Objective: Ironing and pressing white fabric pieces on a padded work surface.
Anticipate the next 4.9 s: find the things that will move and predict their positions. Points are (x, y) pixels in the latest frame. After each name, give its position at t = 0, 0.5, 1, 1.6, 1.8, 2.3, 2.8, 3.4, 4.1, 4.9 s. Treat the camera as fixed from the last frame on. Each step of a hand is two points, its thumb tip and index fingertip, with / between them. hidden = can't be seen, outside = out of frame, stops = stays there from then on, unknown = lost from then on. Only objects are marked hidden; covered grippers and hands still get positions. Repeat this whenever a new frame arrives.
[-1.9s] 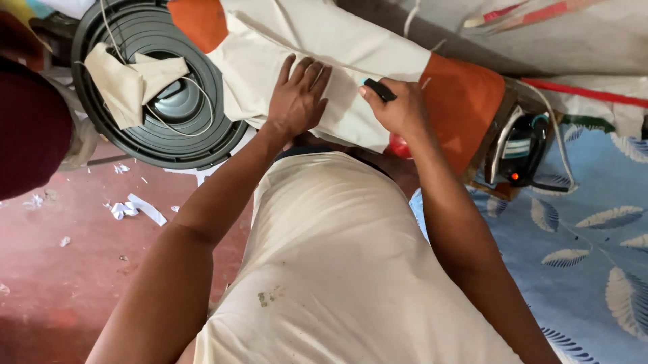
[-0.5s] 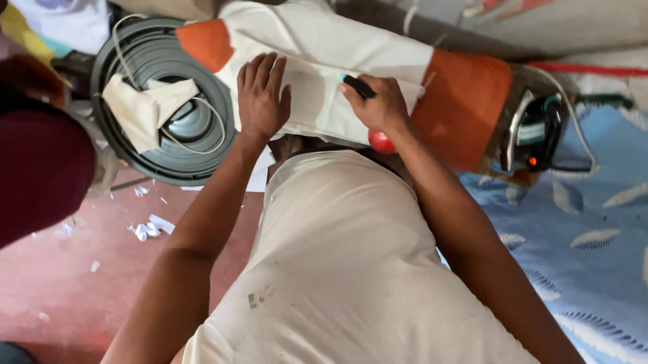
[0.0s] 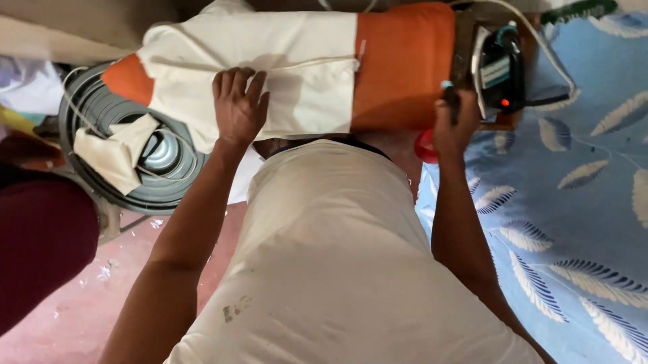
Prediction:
red spray bottle with black nozzle: (437, 126) (474, 131) (465, 131) stops
black and teal clothes iron: (498, 73) (498, 73) (499, 64) (433, 72) (396, 81) (383, 81) (357, 78) (337, 79) (333, 81) (308, 79)
left hand: (261, 86)/(261, 71) (337, 90)/(341, 79) (343, 106)/(352, 41) (340, 108)/(349, 40) (340, 109)/(349, 41) (339, 107)/(334, 49) (316, 100)/(301, 74) (278, 99)/(267, 81) (221, 88)/(195, 81) (193, 88)/(175, 80)
right hand: (440, 101)/(449, 93) (474, 124)/(481, 126) (509, 49)/(531, 37) (430, 76)/(435, 48) (385, 87)/(391, 59) (369, 85)/(367, 60) (344, 85)/(343, 63) (318, 84)/(328, 72) (314, 95)/(317, 72) (287, 90)/(291, 70)

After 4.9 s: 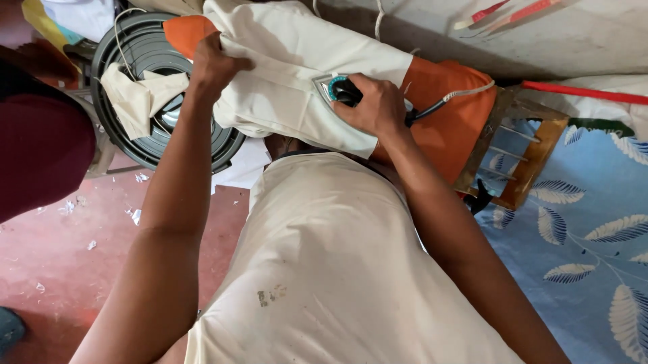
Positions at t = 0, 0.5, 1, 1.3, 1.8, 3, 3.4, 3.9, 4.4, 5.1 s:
black and teal clothes iron: (354, 98) (332, 91) (331, 93) (319, 87) (325, 92) (352, 100) (387, 110) (403, 123) (376, 110) (367, 95)
large white fabric garment: (307, 76) (303, 71) (304, 72) (295, 66) (305, 73) (307, 80) stops
left hand: (250, 66)/(236, 53) (262, 68)/(233, 50) (268, 71)/(227, 43) (269, 66)/(230, 41) (266, 67)/(232, 45) (266, 64)/(238, 51) (266, 64)/(238, 56) (266, 64)/(235, 56) (253, 49)/(217, 32) (314, 116)/(315, 85)
right hand: (337, 101)/(347, 85) (314, 98)/(324, 78) (317, 101)/(328, 79) (307, 93)/(319, 74) (313, 99)/(325, 77) (335, 107)/(351, 87) (367, 115)/(387, 98) (388, 127)/(399, 104) (362, 112)/(374, 101) (352, 93)/(373, 83)

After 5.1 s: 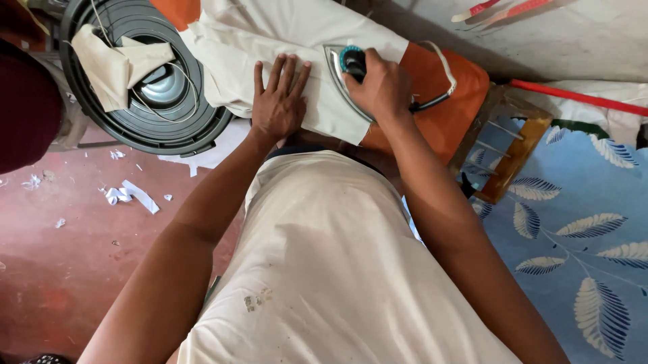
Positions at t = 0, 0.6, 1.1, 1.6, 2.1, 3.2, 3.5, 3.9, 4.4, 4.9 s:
black and teal clothes iron: (360, 78) (371, 101) (351, 87) (325, 75) (309, 74) (250, 47) (231, 42) (209, 32) (184, 17) (163, 4)
large white fabric garment: (296, 61) (298, 62) (300, 57) (293, 48) (286, 51) (240, 32) (231, 24) (224, 25) (215, 21) (215, 21)
left hand: (305, 96)/(308, 64) (304, 111)/(316, 77) (302, 92)/(299, 64) (265, 56)/(251, 42) (225, 40)/(199, 27) (190, 20)/outside (176, 14)/outside (171, 9)/outside (129, 15)/(114, 1) (107, 9)/outside
right hand: (346, 75)/(368, 66) (357, 101)/(377, 93) (343, 90)/(359, 84) (317, 78)/(331, 68) (291, 81)/(309, 66) (235, 57)/(249, 41) (216, 51)/(225, 26) (199, 41)/(205, 12) (175, 28)/(183, 2) (154, 14)/outside

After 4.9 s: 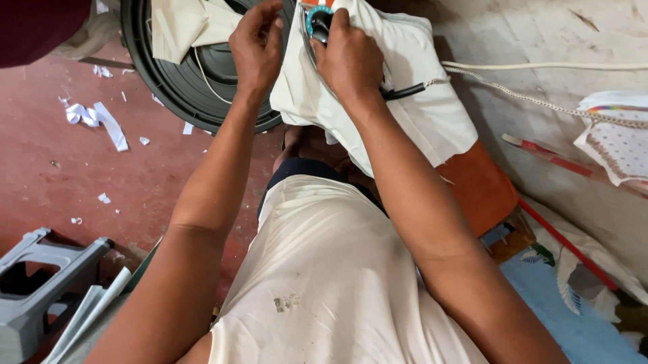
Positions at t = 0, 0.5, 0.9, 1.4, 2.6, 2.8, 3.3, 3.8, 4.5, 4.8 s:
black and teal clothes iron: (331, 42) (368, 101) (369, 98) (355, 75) (419, 145) (406, 134) (380, 99) (354, 63) (406, 127) (382, 94)
large white fabric garment: (373, 86) (378, 90) (380, 89) (400, 102) (401, 124) (389, 118) (383, 117) (412, 118) (423, 116) (425, 111)
left hand: (277, 21)/(280, 5) (328, 44)/(328, 34) (302, 14)/(307, 12) (331, 42)/(347, 24) (362, 122)/(340, 83) (358, 116)/(330, 81) (352, 114)/(316, 80) (336, 111)/(313, 79) (368, 108)/(366, 71) (338, 91)/(321, 54)
right hand: (314, 43)/(341, 28) (352, 103)/(378, 90) (354, 98)/(380, 89) (342, 73)/(364, 63) (405, 143)/(429, 134) (391, 130)/(416, 124) (366, 98)/(393, 91) (339, 65)/(365, 50) (393, 123)/(413, 120) (366, 93)/(388, 85)

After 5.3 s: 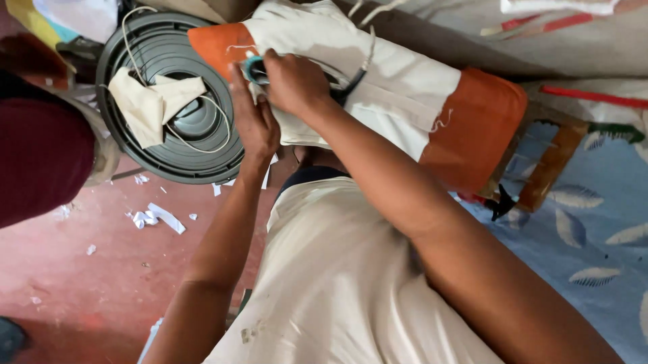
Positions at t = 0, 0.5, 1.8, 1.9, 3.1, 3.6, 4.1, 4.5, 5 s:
black and teal clothes iron: (278, 76) (363, 101) (450, 135) (452, 135) (443, 136) (404, 119) (402, 113) (421, 127) (373, 109)
large white fabric garment: (349, 79) (348, 83) (357, 97) (361, 96) (365, 91) (359, 90) (357, 85) (354, 89) (359, 87)
left hand: (257, 96)/(232, 70) (299, 96)/(276, 66) (336, 102)/(320, 66) (336, 103)/(319, 67) (375, 101)/(370, 68) (339, 79)/(313, 44) (298, 68)/(259, 40) (329, 104)/(323, 82) (326, 105)/(321, 79)
right hand: (267, 83)/(270, 63) (350, 104)/(369, 91) (437, 136)/(449, 116) (439, 137)/(450, 116) (432, 138)/(442, 127) (393, 121)/(409, 115) (388, 115)/(408, 108) (406, 132)/(425, 121) (361, 116)/(378, 98)

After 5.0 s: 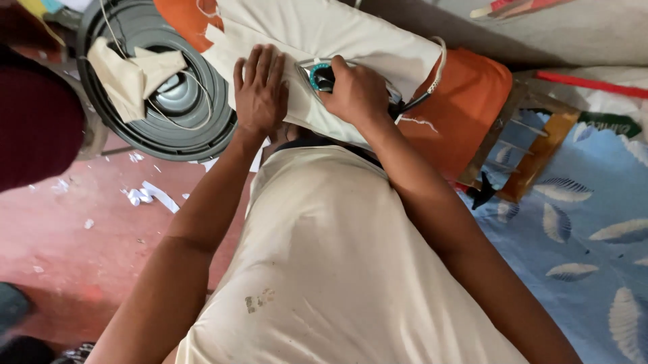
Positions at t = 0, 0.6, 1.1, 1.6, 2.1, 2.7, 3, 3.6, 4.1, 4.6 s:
black and teal clothes iron: (335, 85) (439, 150) (444, 155) (403, 136) (380, 95) (391, 109) (402, 131) (395, 115) (399, 144) (405, 140)
large white fabric garment: (322, 61) (320, 69) (290, 69) (292, 70) (281, 65) (289, 65) (294, 61) (285, 61) (279, 63) (270, 64)
left hand: (287, 79)/(281, 51) (331, 91)/(328, 53) (333, 120)/(337, 86) (364, 90)/(356, 46) (337, 47)/(331, 11) (359, 63)/(333, 16) (367, 67)/(334, 16) (366, 60)/(334, 11) (358, 70)/(334, 31) (353, 152)/(346, 107)
right hand: (323, 92)/(341, 73) (428, 147)/(449, 134) (430, 155)/(455, 152) (391, 134)/(407, 109) (371, 90)/(390, 83) (378, 108)/(402, 99) (392, 130)/(413, 115) (386, 115)/(402, 104) (389, 145)/(403, 117) (397, 144)/(414, 137)

